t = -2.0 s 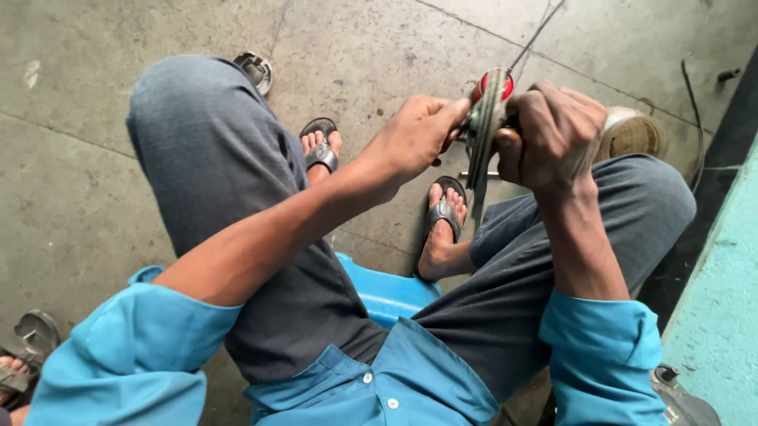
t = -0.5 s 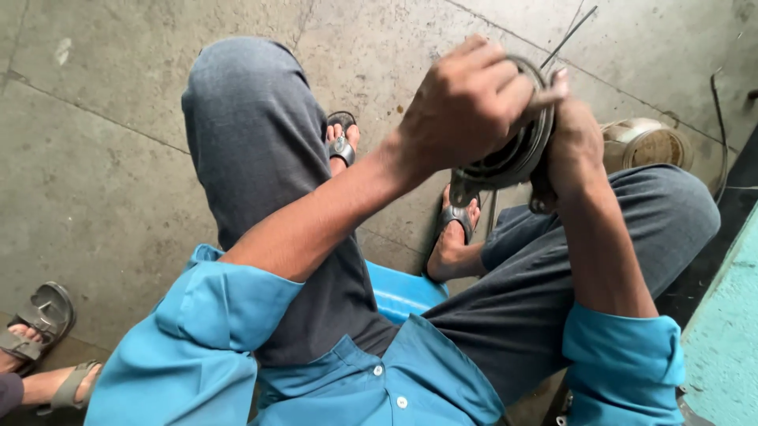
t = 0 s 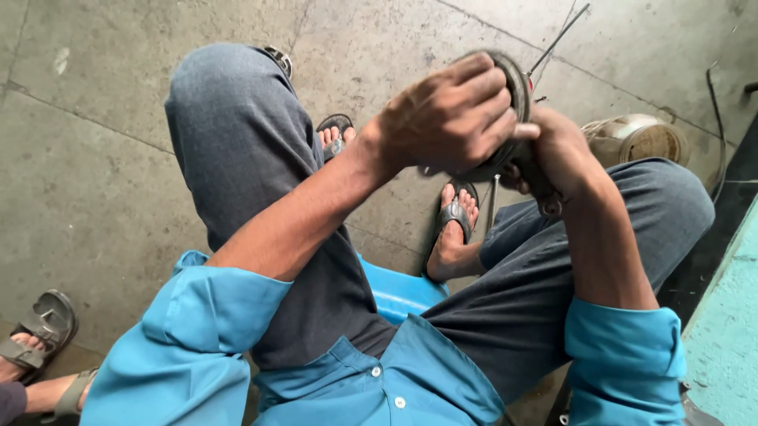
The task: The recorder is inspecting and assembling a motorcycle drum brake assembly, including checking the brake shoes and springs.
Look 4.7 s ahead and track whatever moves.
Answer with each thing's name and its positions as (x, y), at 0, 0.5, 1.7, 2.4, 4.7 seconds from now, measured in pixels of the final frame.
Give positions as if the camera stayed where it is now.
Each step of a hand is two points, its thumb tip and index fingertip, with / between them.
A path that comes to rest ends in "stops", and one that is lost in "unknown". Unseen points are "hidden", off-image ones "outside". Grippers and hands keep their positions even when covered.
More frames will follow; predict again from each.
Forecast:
round metal drum brake backing plate with lever arm: (495, 118) (492, 127) (478, 98) (469, 117) (349, 51)
left hand: (522, 122)/(495, 105) (527, 133)/(496, 118) (497, 88)/(465, 101) (463, 105)/(451, 122) unknown
right hand: (529, 101)/(503, 133) (553, 101)/(515, 139) (507, 100)/(494, 142) (471, 121)/(492, 94) (362, 40)/(362, 29)

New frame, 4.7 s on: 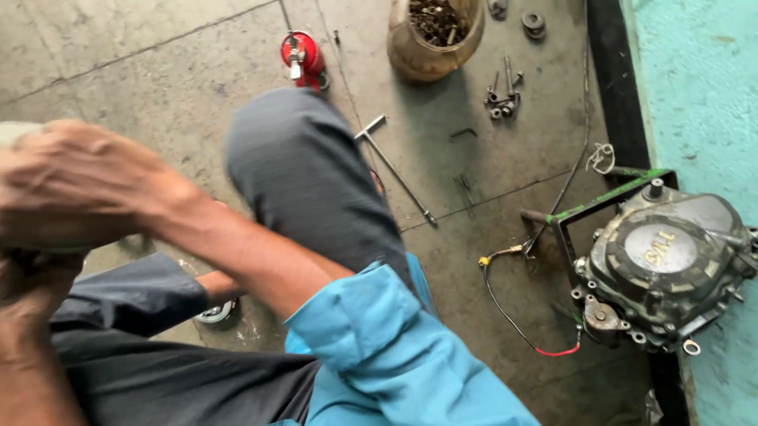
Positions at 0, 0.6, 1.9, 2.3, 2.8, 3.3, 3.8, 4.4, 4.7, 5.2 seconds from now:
round metal drum brake backing plate with lever arm: (30, 189) (153, 139) (133, 164) (97, 198) (122, 197) (79, 194) (123, 174) (105, 194) (83, 201) (112, 183)
right hand: (31, 169)/(18, 162) (109, 115)/(172, 132) (163, 102)/(198, 145) (105, 143)/(142, 157) (55, 195)/(121, 181) (113, 132)/(154, 174) (67, 143)/(135, 155) (84, 106)/(141, 142) (71, 99)/(119, 158) (60, 218)/(101, 173)

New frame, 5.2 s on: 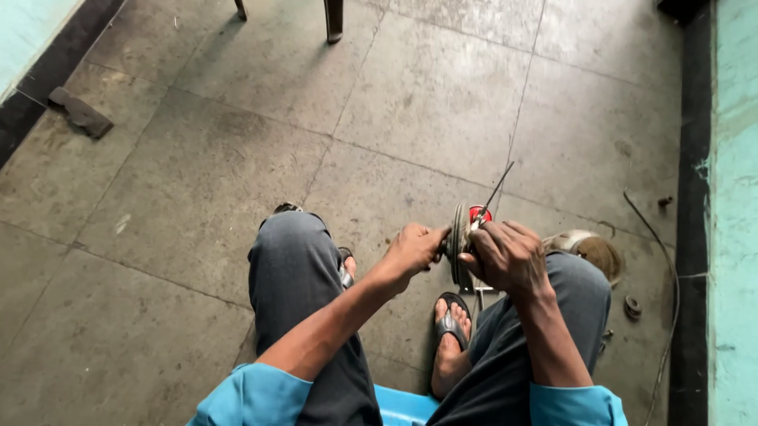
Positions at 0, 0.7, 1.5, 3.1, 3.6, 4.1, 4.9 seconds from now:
round metal drum brake backing plate with lever arm: (459, 246) (456, 234) (458, 252) (481, 271) hidden hidden (489, 271)
left hand: (448, 229)/(438, 260) (451, 247)/(450, 240) (446, 249)/(448, 261) unknown
right hand: (457, 250)/(481, 244) (489, 212)/(476, 251) (470, 251)/(473, 242) (493, 238)/(498, 235) (405, 257)/(413, 256) (438, 251)/(438, 248) (516, 262)/(510, 262)

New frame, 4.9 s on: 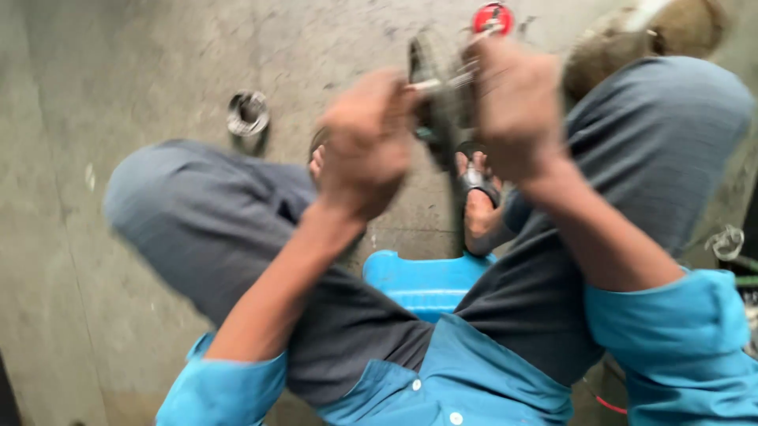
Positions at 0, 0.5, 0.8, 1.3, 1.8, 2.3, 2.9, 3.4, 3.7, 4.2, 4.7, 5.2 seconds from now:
round metal drum brake backing plate with lever arm: (434, 101) (523, 54) (476, 54) (499, 57) (484, 81) (469, 75) (486, 82) (476, 72) (484, 61) (485, 82) (498, 71) (481, 43)
left hand: (412, 93)/(407, 95) (444, 61)/(477, 99) (469, 56)/(461, 87) (480, 33)/(484, 88) (450, 48)/(464, 108) (446, 70)/(436, 67) (456, 71)/(451, 114) (460, 35)/(444, 92) (473, 75)/(456, 52) (451, 65)/(459, 100) (467, 62)/(459, 50) (473, 42)/(455, 48)
right hand: (476, 70)/(472, 73) (594, 39)/(559, 27) (561, 30)/(560, 73) outside/(531, 57) (505, 78)/(513, 59) (529, 29)/(504, 84) (501, 87)/(519, 68) (528, 11)/(522, 80) outside/(511, 39) (525, 59)/(531, 44) (498, 53)/(555, 26) outside/(515, 54)

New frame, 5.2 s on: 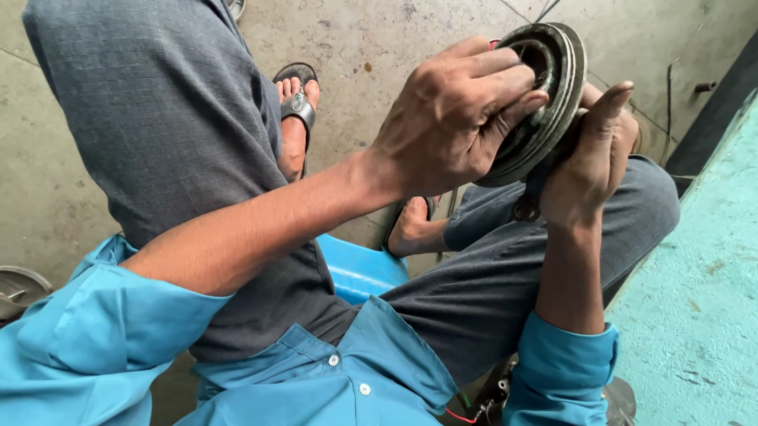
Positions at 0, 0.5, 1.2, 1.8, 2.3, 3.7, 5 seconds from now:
round metal drum brake backing plate with lever arm: (533, 104) (508, 131) (497, 91) (492, 92) (499, 121) (519, 175) (519, 188)
left hand: (542, 101)/(518, 96) (502, 87)/(495, 142) (483, 62)/(459, 136) (478, 63)/(462, 122) (501, 88)/(494, 133) (516, 258)/(504, 96) (507, 257)/(523, 117)
right hand: (634, 99)/(538, 127) (537, 181)/(551, 119) (515, 121)/(550, 85) (520, 136)/(526, 99) (534, 168)/(542, 118) (539, 229)/(572, 179) (511, 234)/(591, 220)

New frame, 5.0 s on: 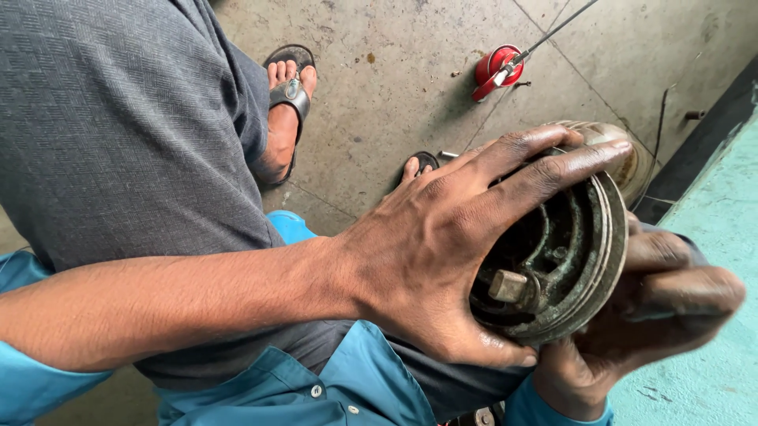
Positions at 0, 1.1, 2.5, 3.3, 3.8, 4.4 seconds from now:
round metal drum brake backing plate with lever arm: (548, 248) (545, 256) (533, 254) (526, 247) (519, 241) (509, 229)
left hand: (518, 343)/(595, 155) (532, 358)/(614, 158) (529, 362)/(595, 160) (520, 329)/(608, 165) (508, 334)/(609, 152) (522, 308)/(524, 148)
right hand: (525, 305)/(633, 303) (547, 319)/(647, 294) (528, 313)/(624, 294) (522, 302)/(551, 286) (510, 302)/(550, 281) (531, 259)/(566, 221)

